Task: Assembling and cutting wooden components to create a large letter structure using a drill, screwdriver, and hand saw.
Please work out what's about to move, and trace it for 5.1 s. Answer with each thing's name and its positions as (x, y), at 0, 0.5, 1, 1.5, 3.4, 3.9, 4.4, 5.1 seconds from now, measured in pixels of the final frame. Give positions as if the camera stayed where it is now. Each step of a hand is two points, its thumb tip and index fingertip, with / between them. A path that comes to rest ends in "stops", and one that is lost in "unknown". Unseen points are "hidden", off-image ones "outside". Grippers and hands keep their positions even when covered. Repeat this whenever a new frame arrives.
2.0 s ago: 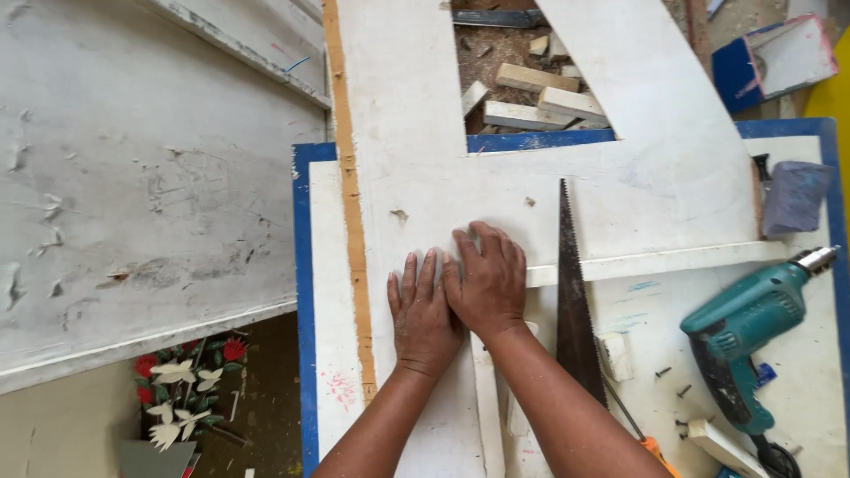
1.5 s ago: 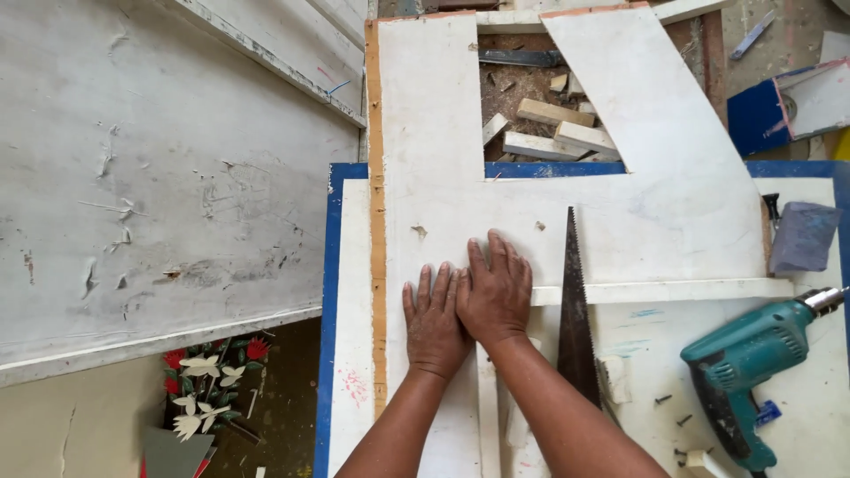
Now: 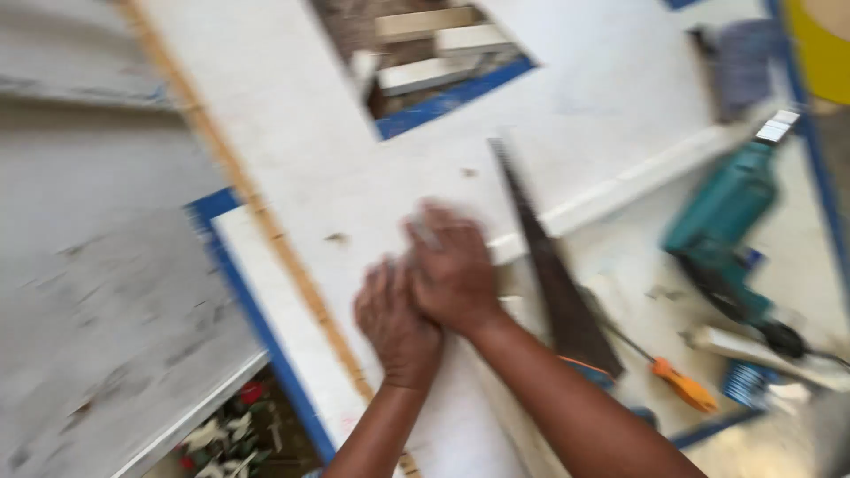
long white wooden strip: hidden (72, 25) (72, 25) (72, 25) hidden hidden hidden (479, 280)
left hand: (424, 299)/(408, 265) (319, 165)/(295, 111) (293, 153)/(282, 111) outside unknown
right hand: (413, 262)/(405, 226) (378, 270)/(403, 206) (307, 165)/(301, 114) (322, 161)/(318, 111) (317, 152)/(316, 98) (306, 150)/(306, 100) (474, 416)/(469, 341) (578, 414)/(581, 388)

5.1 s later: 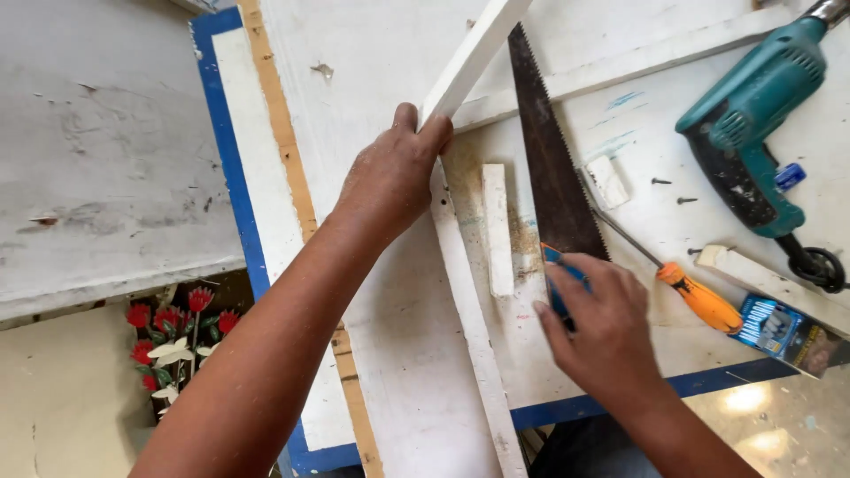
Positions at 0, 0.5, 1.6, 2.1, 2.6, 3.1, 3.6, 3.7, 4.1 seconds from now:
long white wooden strip: (445, 100) (544, 183) (465, 305) (464, 311) (462, 317) (410, 293) (381, 297) stops
short white wooden block: (498, 228) (498, 228) (498, 228) (498, 228) (498, 228) (498, 228) (500, 278) (518, 288) (527, 298)
left hand: (395, 175)/(432, 154) (489, 216)/(522, 189) (482, 246)/(479, 237) (428, 245)/(426, 236) (467, 304)/(425, 265) (421, 286)/(394, 290) (397, 274)/(376, 268) (402, 275)/(382, 266) (404, 291)/(375, 270)
right hand: (539, 298)/(545, 261) (530, 284)/(519, 256) (566, 350)/(570, 315) (566, 348)/(568, 315) (570, 353)/(570, 320) (575, 341)/(591, 308) (519, 340)/(519, 292) (547, 345)/(544, 289) (564, 339)/(548, 298)

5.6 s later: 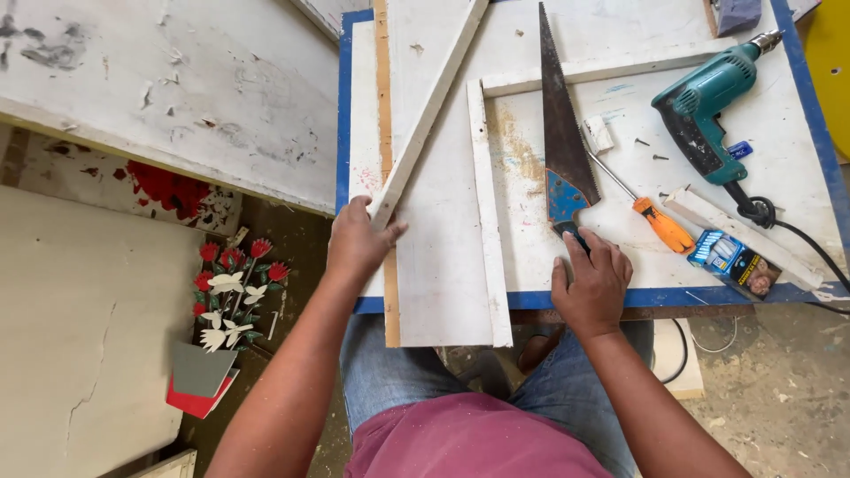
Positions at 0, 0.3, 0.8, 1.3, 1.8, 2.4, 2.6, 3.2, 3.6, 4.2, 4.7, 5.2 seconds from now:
long white wooden strip: (380, 212) (380, 216) (377, 217) (403, 231) stops
left hand: (401, 222)/(371, 201) (395, 231)/(367, 206) (401, 227)/(375, 220) (418, 252)/(403, 252) (414, 263)/(404, 256) (402, 253)/(405, 260) (398, 255)/(403, 261) (388, 252)/(404, 263) (399, 273)/(375, 260) (394, 282)/(373, 264) (405, 283)/(373, 263) (407, 273)/(379, 267)

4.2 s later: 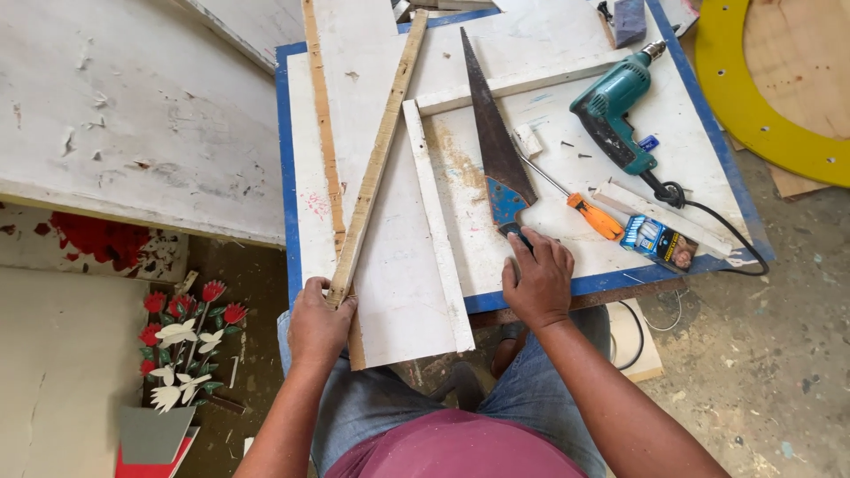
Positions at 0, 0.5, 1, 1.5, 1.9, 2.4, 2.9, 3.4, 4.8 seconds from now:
long white wooden strip: (349, 259) (351, 257) (353, 256) (369, 257) (372, 255) (347, 257) (342, 256) (348, 255) (105, 304)
left hand: (352, 301)/(328, 286) (362, 302)/(328, 286) (362, 291)/(335, 289) (381, 296)/(350, 280) (376, 297)/(352, 275) (336, 288)/(341, 274) (334, 276)/(346, 278) (337, 272)/(360, 279) outside

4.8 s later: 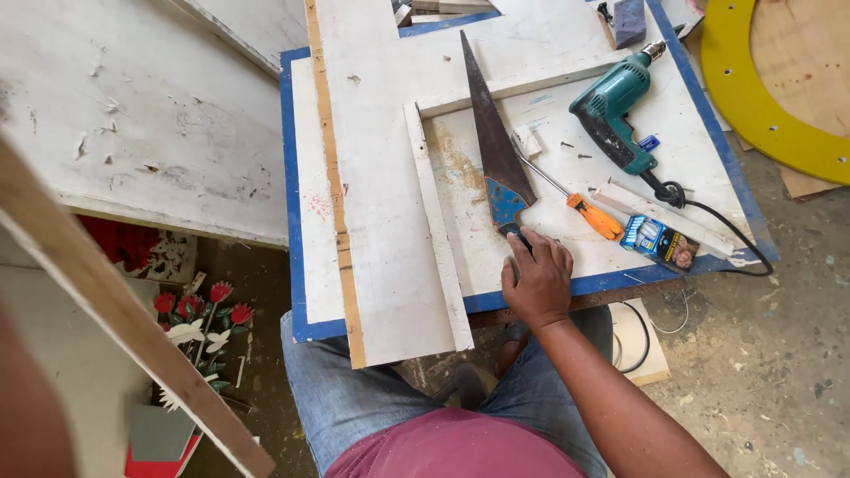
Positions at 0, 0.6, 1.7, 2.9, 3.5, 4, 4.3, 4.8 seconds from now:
long white wooden strip: (113, 303) (235, 159) (337, 305) (313, 310) (317, 310) (316, 311) (297, 302) (404, 159)
left hand: outside/(2, 57) (132, 155)/(137, 163) (272, 317)/(286, 308) (279, 309)/(291, 303) (276, 310)/(294, 305) (286, 316)/(280, 300) (250, 296)/(254, 292) (303, 121)/(319, 129)
right hand: (510, 261)/(510, 237) (511, 263)/(509, 239) (479, 226)/(479, 205) (536, 245)/(529, 238) (533, 248)/(523, 246) (529, 250)/(523, 248) (514, 291)/(517, 274) (512, 326)/(524, 322)

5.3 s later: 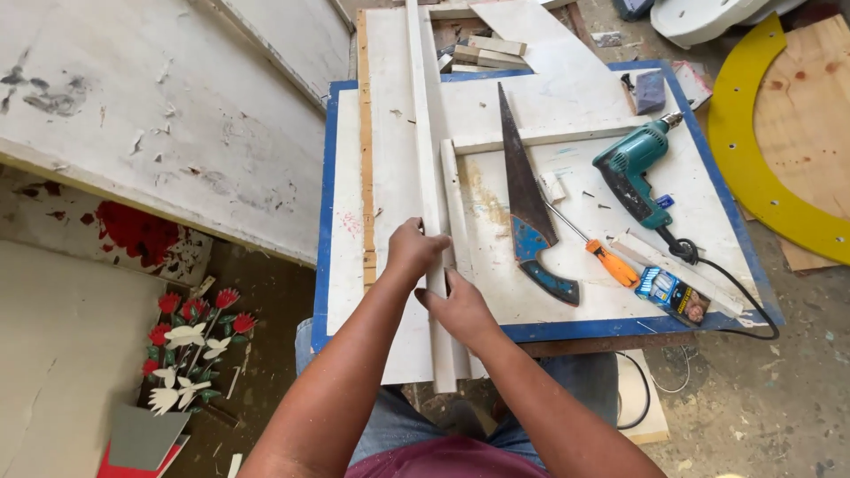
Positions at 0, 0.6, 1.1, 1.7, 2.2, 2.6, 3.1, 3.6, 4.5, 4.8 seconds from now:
long white wooden strip: (428, 179) (387, 190) (379, 192) (363, 199) (361, 196) (362, 195) (364, 191) (366, 191) (387, 191) (387, 193)
left hand: (446, 239)/(422, 220) (406, 248)/(388, 227) (397, 239)/(376, 243) (378, 270)/(373, 259) (369, 262)/(360, 246) (378, 259)/(360, 245) (381, 268)/(357, 246) (383, 273)/(359, 246) (401, 262)/(377, 256) (412, 275)/(397, 270)
right hand: (421, 291)/(435, 283) (385, 343)/(407, 299) (370, 338)/(396, 293) (360, 357)/(382, 305) (355, 368)/(379, 309) (354, 369)/(379, 311) (365, 366)/(385, 314) (377, 365)/(390, 318) (384, 363)/(384, 337) (389, 364)/(378, 349)

